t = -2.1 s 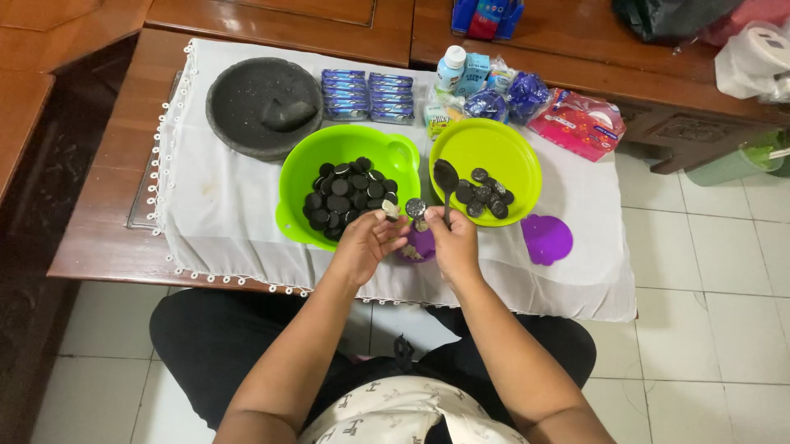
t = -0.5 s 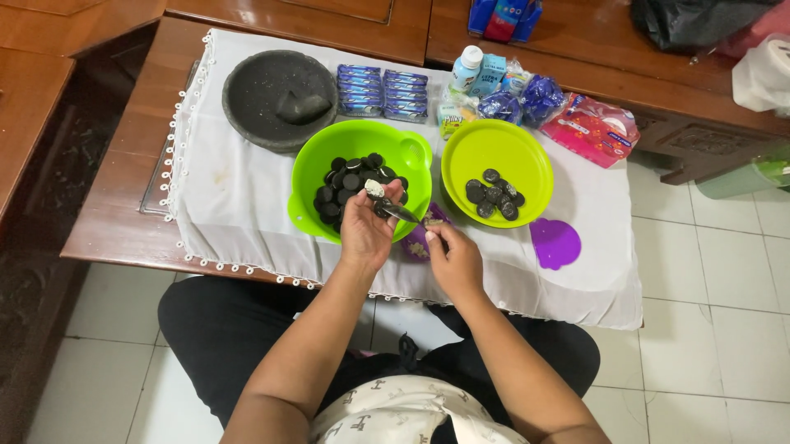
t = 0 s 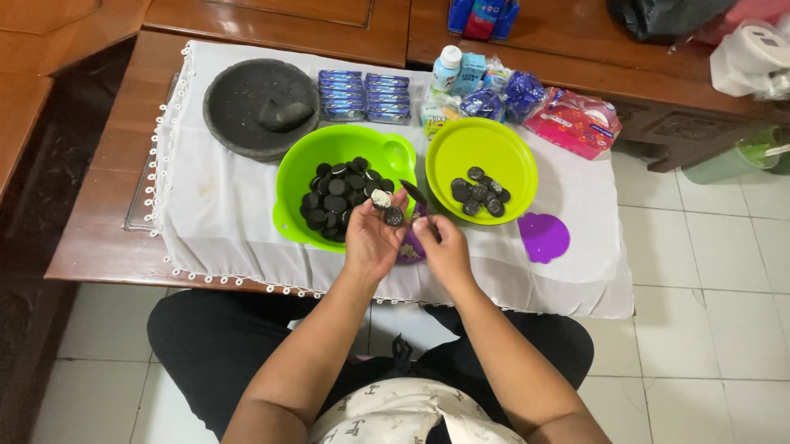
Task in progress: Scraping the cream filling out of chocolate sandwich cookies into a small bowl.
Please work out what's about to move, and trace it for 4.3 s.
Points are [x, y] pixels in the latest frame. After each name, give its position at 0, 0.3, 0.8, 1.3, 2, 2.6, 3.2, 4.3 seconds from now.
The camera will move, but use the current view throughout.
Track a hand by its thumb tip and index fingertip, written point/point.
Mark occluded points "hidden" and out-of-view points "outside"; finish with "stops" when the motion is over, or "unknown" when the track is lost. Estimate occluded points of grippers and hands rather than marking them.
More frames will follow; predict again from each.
metal spoon: [423, 207] [436, 199] [509, 171] [407, 223] [406, 217] [402, 218] [401, 220] [408, 216]
dark chocolate cookie half: [393, 217] [409, 223] hidden hidden hidden hidden hidden hidden
chocolate cookie half with cream: [380, 199] [402, 203] [397, 211] [381, 205] [382, 204] [385, 207] [382, 208] [394, 220]
left hand: [367, 201]/[390, 197] [388, 205]/[413, 197] [393, 216]/[397, 209] [378, 213]/[379, 202] [380, 216]/[379, 203] [386, 221]/[384, 207] [380, 213]/[379, 199] [387, 223]/[390, 202]
right hand: [418, 222]/[417, 226] [419, 222]/[422, 222] [500, 183]/[498, 191] [422, 244]/[412, 245] [416, 239]/[406, 239] [410, 237]/[401, 234] [410, 238]/[400, 237] [415, 235]/[403, 231]

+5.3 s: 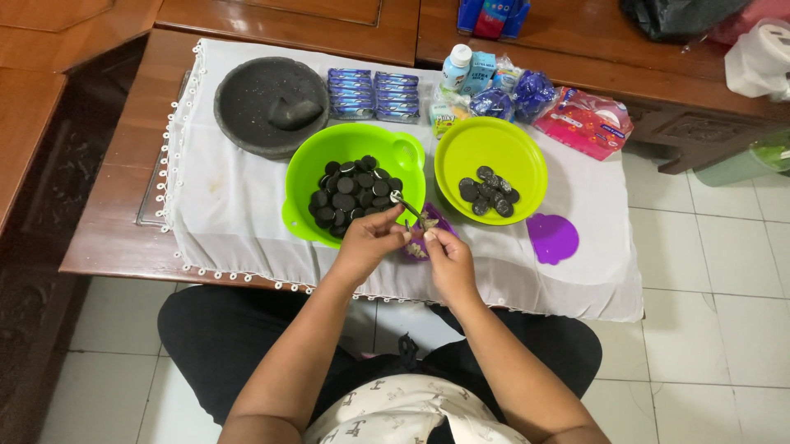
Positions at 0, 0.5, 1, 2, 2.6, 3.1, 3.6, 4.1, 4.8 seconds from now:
metal spoon: [417, 215] [428, 209] [439, 241] [454, 256] [443, 251] [446, 252] [444, 248] [446, 248] [456, 238]
chocolate cookie half with cream: [406, 226] [403, 227] [427, 239] [423, 244] [412, 246] [419, 245] [425, 252] [425, 250] [432, 240]
left hand: [404, 237]/[402, 207] [394, 228]/[410, 205] [429, 243]/[431, 237] [424, 251]/[415, 243] [415, 253]/[406, 242] [417, 251]/[409, 243] [417, 251]/[420, 230] [413, 246]/[421, 227] [419, 238]/[424, 239]
right hand: [428, 234]/[419, 231] [434, 230]/[423, 228] [449, 258]/[446, 264] [466, 271]/[465, 270] [460, 265]/[458, 259] [459, 267]/[459, 263] [456, 264]/[451, 263] [458, 261]/[453, 260] [464, 258]/[457, 255]

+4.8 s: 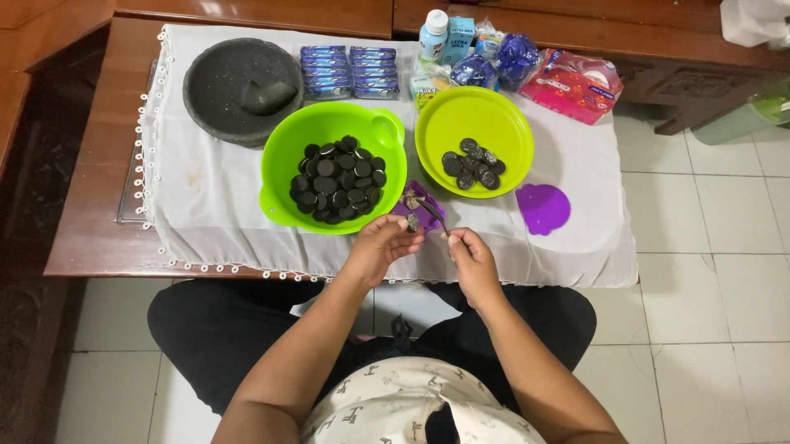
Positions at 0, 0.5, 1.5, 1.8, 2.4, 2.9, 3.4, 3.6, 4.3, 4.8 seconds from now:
metal spoon: [439, 220] [439, 223] [473, 190] [443, 199] [433, 211] [418, 197] [418, 212] [425, 206] [435, 188] [437, 203]
chocolate cookie half with cream: [412, 223] [438, 235] [487, 159] stops
dark chocolate cookie half: hidden hidden hidden hidden hidden [404, 206] [406, 213] [409, 204] [410, 205] [392, 195]
chocolate cookie half with cream: hidden hidden hidden hidden hidden [402, 208] [404, 216] [406, 209] [393, 202] [375, 191]
left hand: [401, 222]/[407, 223] [421, 230]/[422, 238] [325, 178]/[319, 163] [335, 172]/[331, 156] [326, 164]/[323, 159] [398, 209]/[397, 209] [401, 215]/[397, 208] [403, 216]/[402, 207] [380, 203]/[397, 198] [365, 193]/[379, 191]
right hand: [449, 239]/[441, 237] [424, 249]/[436, 225] [463, 212]/[472, 207] [433, 214]/[435, 208] [426, 228]/[428, 223] [408, 219]/[414, 203] [412, 223]/[416, 216] [418, 218]/[422, 212] [426, 209]/[423, 210] [451, 213]/[453, 207]

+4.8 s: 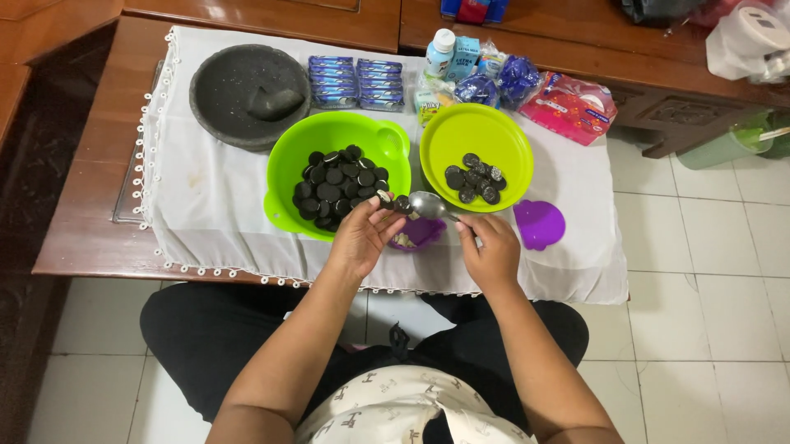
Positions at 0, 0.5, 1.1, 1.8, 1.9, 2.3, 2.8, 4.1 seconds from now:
metal spoon: [446, 213] [438, 221] [445, 218] [429, 232] [425, 230] [425, 231] [431, 229] [450, 210]
dark chocolate cookie half: [402, 203] [399, 210] [427, 222] [513, 173] stops
chocolate cookie half with cream: [384, 199] [385, 201] [414, 211] [403, 210] [401, 207] [412, 218] [413, 217] [426, 227]
left hand: [374, 200]/[387, 198] [376, 202]/[388, 201] [405, 213]/[416, 212] [398, 217]/[397, 204] [397, 216]/[395, 201] [410, 228]/[407, 214] [412, 228]/[408, 213] [424, 243]/[424, 216]
right hand: [459, 224]/[462, 218] [452, 232]/[456, 227] [438, 227]/[437, 227] [449, 241]/[437, 239] [439, 251]/[427, 249] [434, 252]/[423, 250] [438, 252]/[427, 251] [438, 235]/[437, 236]

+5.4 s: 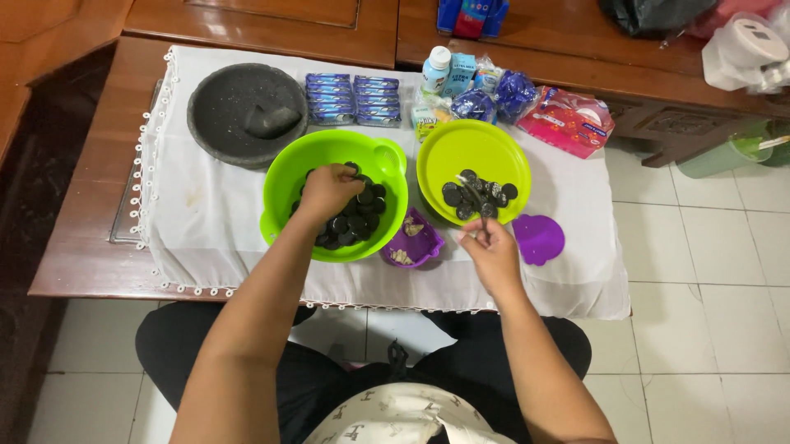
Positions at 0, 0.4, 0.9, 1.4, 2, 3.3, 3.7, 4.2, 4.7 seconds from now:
metal spoon: [480, 207] [401, 212] [392, 222] [406, 210] [413, 208] [400, 221] [402, 217] stops
chocolate cookie half with cream: hidden [386, 223] [385, 228] [385, 227] [373, 207] [375, 208] [381, 211] [395, 227] [396, 232]
chocolate cookie half with cream: hidden [390, 223] [390, 229] [395, 224] [382, 231] [356, 226] [360, 229] hidden hidden
left hand: [363, 192]/[357, 178] [377, 221]/[381, 218] [375, 226]/[379, 224] [380, 226]/[383, 224] [360, 212]/[380, 205] [370, 216]/[364, 200] [379, 221]/[375, 204] [390, 231]/[388, 209] [393, 237]/[393, 215]
right hand: [459, 237]/[465, 230] [395, 237]/[395, 226] [390, 239]/[389, 230] [402, 230]/[401, 227] [399, 232]/[397, 234] [412, 240]/[404, 243] [415, 236]/[409, 238] [421, 234]/[416, 231] [424, 232]/[419, 231]

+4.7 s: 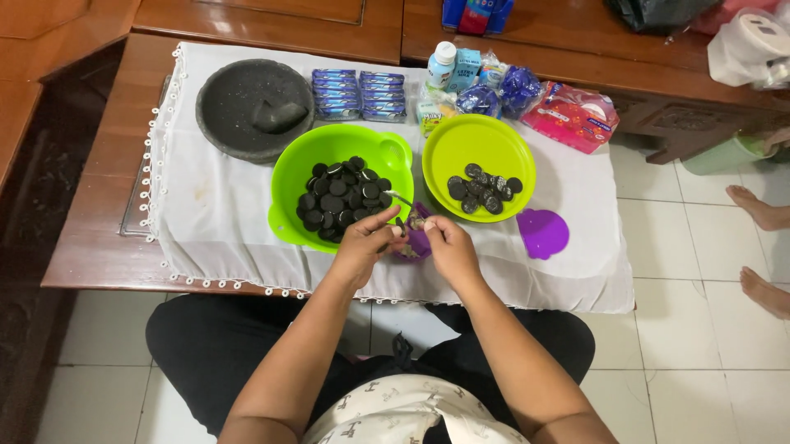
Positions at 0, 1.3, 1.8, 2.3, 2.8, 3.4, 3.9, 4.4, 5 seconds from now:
metal spoon: [411, 207] [422, 209] [437, 199] [410, 205] [406, 215] [410, 214] [407, 213] [414, 209] [430, 227]
chocolate cookie half with cream: hidden [413, 231] [414, 216] [384, 203] [387, 208] [386, 205] [389, 213] [397, 223] [379, 185]
left hand: [397, 230]/[397, 208] [359, 188]/[415, 192] [406, 225]/[413, 209] [382, 213]/[385, 200] [386, 217]/[387, 203] [383, 215]/[384, 200] [385, 218]/[388, 207] [392, 226]/[398, 208] [370, 192]/[378, 186]
right hand: [428, 225]/[423, 224] [416, 250]/[420, 227] [418, 233]/[421, 216] [430, 228]/[421, 232] [421, 234]/[414, 237] [426, 235]/[415, 240] [420, 233]/[414, 234] [428, 228]/[424, 228] [445, 243]/[441, 243]

